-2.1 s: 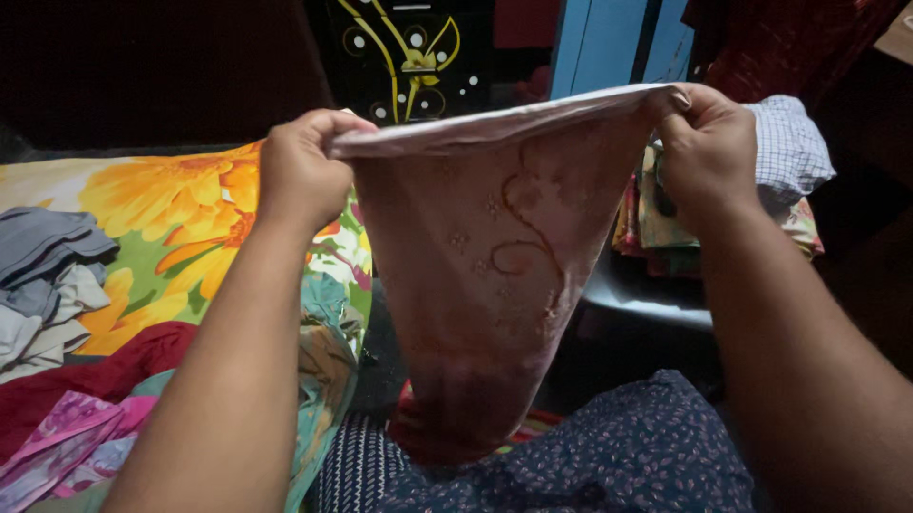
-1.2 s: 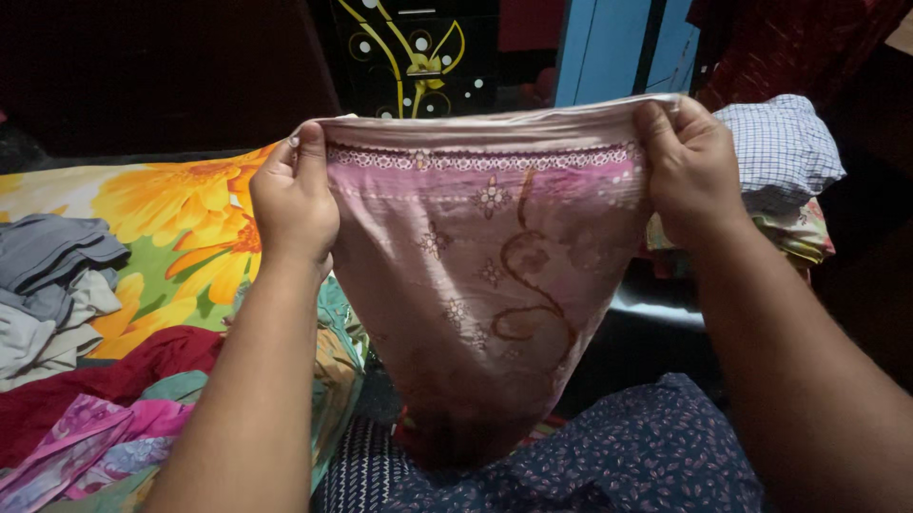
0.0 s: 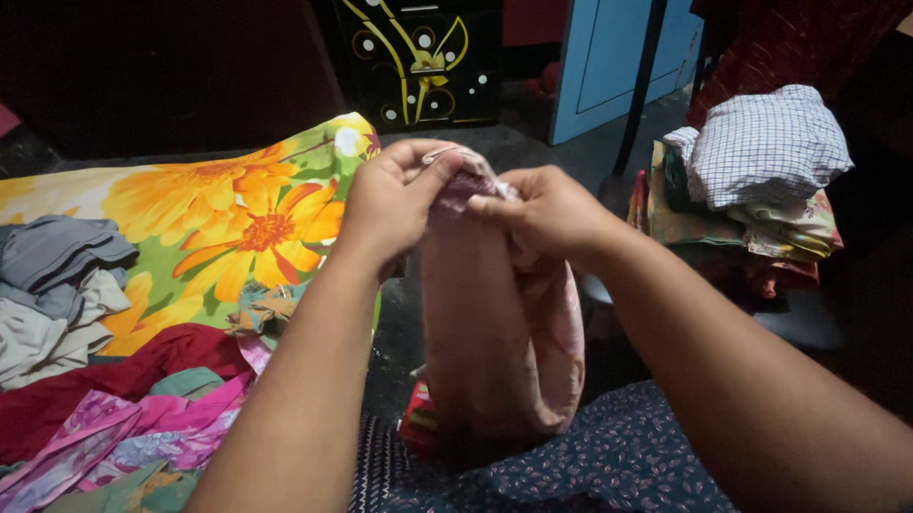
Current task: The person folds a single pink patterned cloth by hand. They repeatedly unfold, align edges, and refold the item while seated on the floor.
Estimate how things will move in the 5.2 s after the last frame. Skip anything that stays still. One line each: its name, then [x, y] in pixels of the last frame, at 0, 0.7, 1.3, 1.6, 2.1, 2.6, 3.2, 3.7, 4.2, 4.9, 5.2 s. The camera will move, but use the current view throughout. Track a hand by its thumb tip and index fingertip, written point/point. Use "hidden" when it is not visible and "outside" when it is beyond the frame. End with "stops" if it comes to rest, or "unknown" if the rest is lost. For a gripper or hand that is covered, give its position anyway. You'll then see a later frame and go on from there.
pink patterned cloth: [494, 313] [506, 284] [483, 299] [472, 279] [474, 256] [478, 255] [487, 254] [498, 269] [500, 296] [481, 268] [504, 249]
left hand: [452, 162]/[456, 158] [411, 266]/[412, 261] [414, 197]/[409, 228] [343, 185]/[347, 158] [306, 133]/[312, 118] [325, 127]/[330, 125] [277, 107]/[323, 112] [346, 110]/[369, 131] [505, 125]/[515, 114] [427, 153]/[453, 93] [470, 162]/[443, 100]
right hand: [475, 203]/[479, 216] [548, 137]/[541, 152] [550, 150]/[559, 150] [590, 165]/[587, 86] [625, 103]/[616, 115] [668, 74]/[642, 116] [709, 51]/[671, 103] [624, 92]/[616, 131] [518, 109]/[506, 134] [521, 158]/[514, 145] [518, 105]/[512, 89]

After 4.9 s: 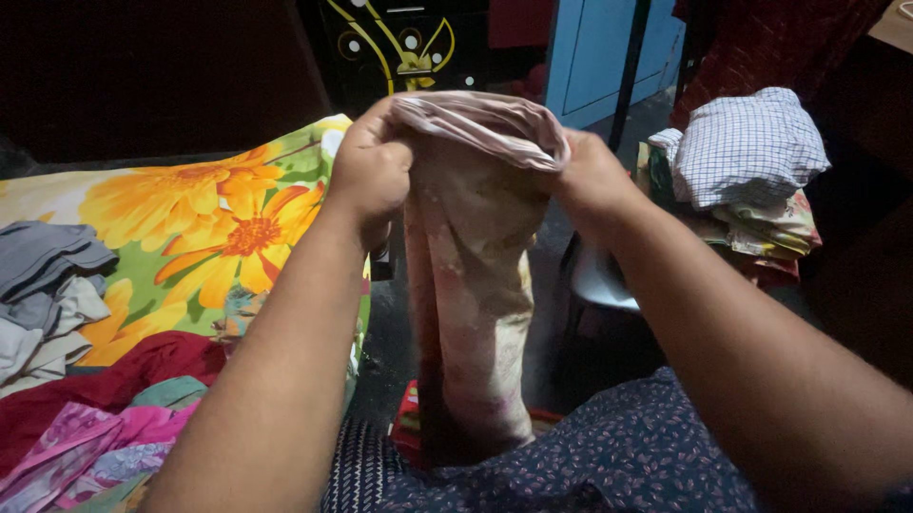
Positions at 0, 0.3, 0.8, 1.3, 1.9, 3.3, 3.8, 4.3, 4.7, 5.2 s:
pink patterned cloth: [471, 271] [493, 251] [485, 234] [451, 246] [487, 288] [428, 303] [468, 305] [502, 319] [468, 283] [456, 312]
left hand: [416, 156]/[441, 97] [459, 165]/[432, 104] [450, 128]/[448, 106] [432, 103]/[424, 74] [449, 259]/[466, 246] [351, 214]/[362, 197] [374, 212]/[385, 193] [451, 260]/[444, 242] [423, 172]/[441, 163] [413, 238]/[423, 207]
right hand: [510, 161]/[503, 148] [506, 108]/[500, 92] [526, 89]/[515, 60] [484, 248]/[474, 240] [528, 145]/[496, 164] [474, 336]/[482, 288] [534, 202]/[495, 209] [525, 163]/[486, 173] [485, 231]/[506, 136] [520, 150]/[513, 165]

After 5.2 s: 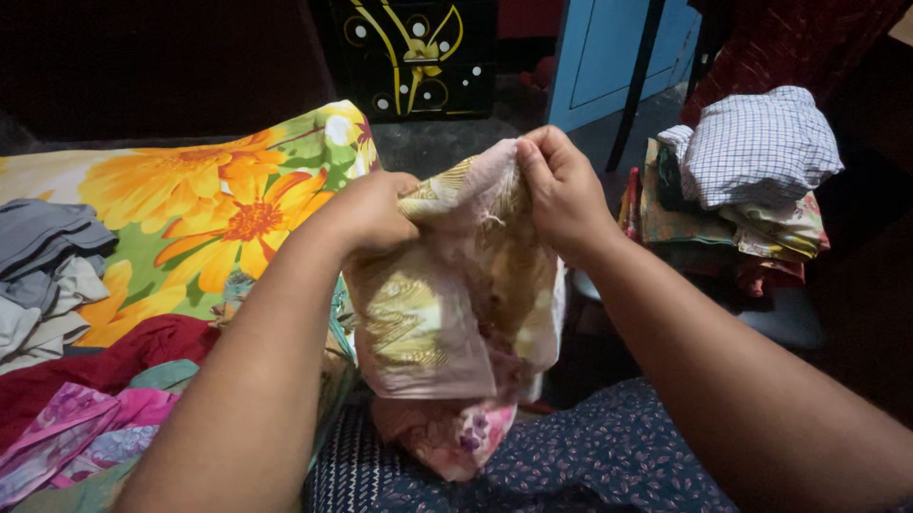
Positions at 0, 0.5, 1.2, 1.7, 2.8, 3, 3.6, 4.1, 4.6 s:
pink patterned cloth: [456, 306] [467, 282] [439, 286] [451, 278] [444, 269] [438, 269] [502, 241] [520, 241] [497, 277]
left hand: [415, 231]/[426, 199] [410, 134]/[428, 130] [419, 141]/[427, 142] [415, 118]/[427, 124] [382, 140]/[401, 123] [390, 138]/[412, 122] [401, 223]/[407, 224] [301, 188]/[307, 165] [362, 178]/[380, 154]
right hand: [526, 144]/[518, 158] [510, 189]/[555, 139] [491, 206]/[478, 189] [502, 203]/[454, 218] [535, 135]/[553, 102] [486, 211]/[523, 100] [648, 55]/[613, 67] [760, 87]/[752, 81] [650, 133]/[638, 122]

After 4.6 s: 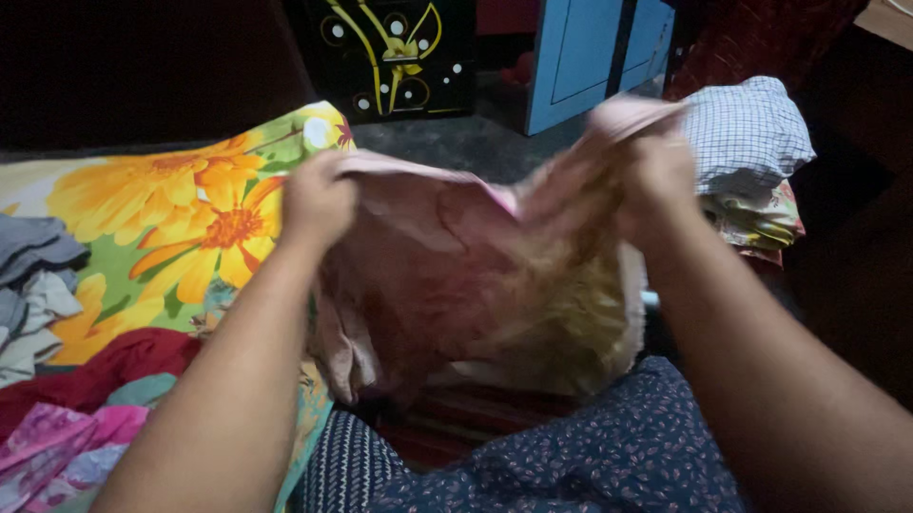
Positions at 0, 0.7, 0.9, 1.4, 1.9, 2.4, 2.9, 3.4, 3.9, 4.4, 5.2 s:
pink patterned cloth: [485, 278] [500, 306] [502, 298] [497, 298] [467, 292] [484, 285] [490, 292] [493, 285] [470, 251] [436, 318] [462, 347]
left hand: [344, 184]/[362, 159] [392, 260]/[398, 248] [353, 253]/[356, 243] [428, 188]/[433, 193] [350, 243]/[373, 223] [330, 233]/[331, 238] [325, 233]/[327, 239] [259, 249]/[255, 252] [168, 87]/[183, 77] [98, 139]/[104, 119] [253, 234]/[261, 216]
right hand: [630, 128]/[618, 117] [568, 176]/[546, 157] [594, 162]/[577, 146] [534, 208]/[546, 140] [540, 185]/[531, 182] [566, 173]/[563, 174] [567, 186]/[566, 185] [588, 186]/[578, 176] [592, 129]/[588, 133] [643, 178]/[629, 152] [622, 148]/[612, 160]

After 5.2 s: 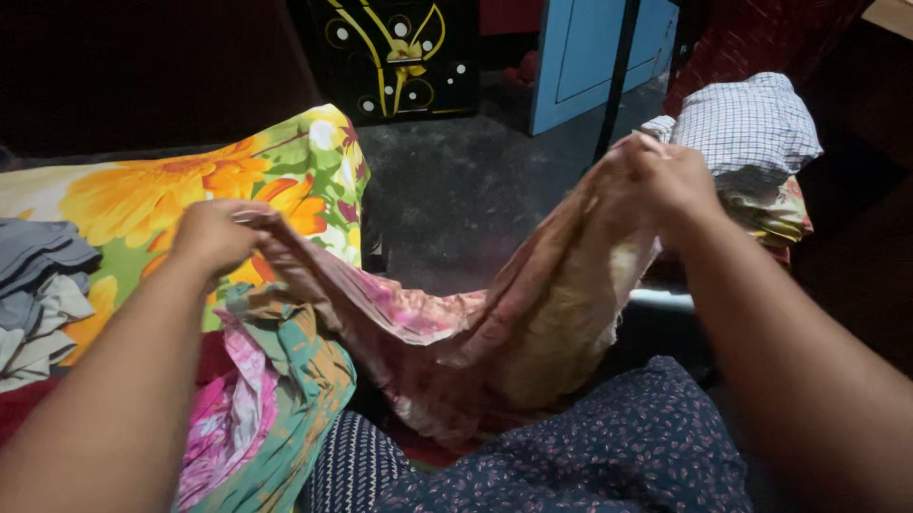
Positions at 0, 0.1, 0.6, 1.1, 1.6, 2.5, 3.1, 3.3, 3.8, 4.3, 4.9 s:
pink patterned cloth: [471, 342] [479, 343] [501, 365] [504, 355] [515, 328] [519, 313] [518, 326] [525, 342] [479, 365] [471, 335] [481, 339]
left hand: [265, 230]/[272, 213] [299, 230]/[305, 219] [413, 202]/[410, 212] [494, 287]/[497, 277] [505, 247]/[494, 251] [521, 197]/[523, 201] [547, 241]/[533, 208] [437, 282]/[442, 216] [325, 189]/[353, 162] [466, 180]/[481, 157] [457, 204]/[448, 192]
right hand: [631, 144]/[621, 156] [620, 148]/[614, 159] [594, 204]/[577, 223] [518, 263]/[503, 269] [570, 194]/[555, 215] [594, 179]/[566, 177] [596, 173]/[585, 172] [677, 141]/[667, 147] [635, 171]/[626, 174] [469, 227]/[464, 232] [480, 222]/[481, 231]

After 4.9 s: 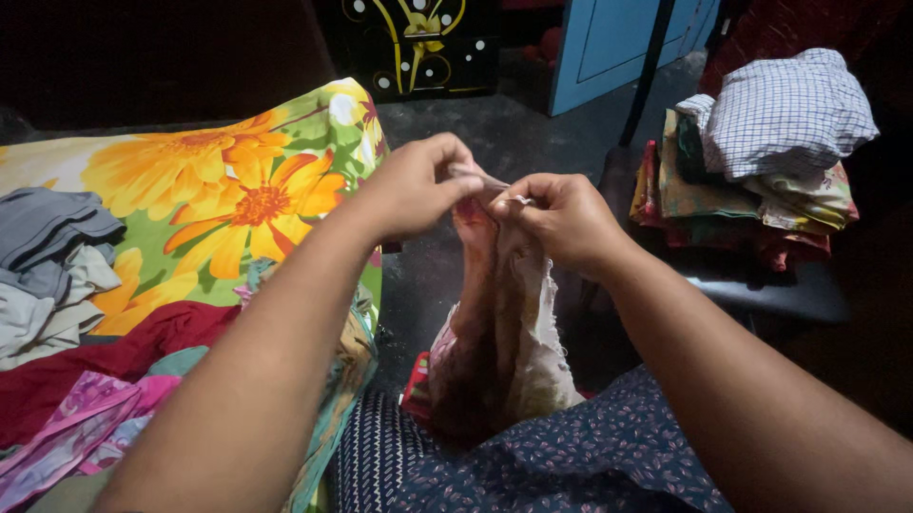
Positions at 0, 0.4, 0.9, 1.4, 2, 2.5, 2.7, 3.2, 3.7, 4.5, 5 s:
pink patterned cloth: [496, 325] [500, 314] [497, 331] [497, 310] [449, 280] [455, 252] [452, 283] [506, 331] [516, 343] [521, 347] [509, 340]
left hand: [474, 186]/[465, 173] [481, 181]/[481, 152] [356, 73]/[366, 84] [494, 115]/[487, 131] outside [178, 104]/[206, 122] [229, 146]/[246, 161] [452, 266]/[463, 266] [473, 256]/[488, 255] [492, 247]/[500, 244] [517, 265]/[520, 255]
right hand: [498, 205]/[499, 214] [520, 194]/[515, 198] [602, 146]/[593, 150] [494, 211]/[486, 216] [515, 317]/[511, 315] [561, 158]/[562, 151] [580, 136]/[583, 133] [496, 229]/[488, 220] [502, 236]/[501, 227] [503, 260]/[504, 242] [539, 220]/[532, 219]

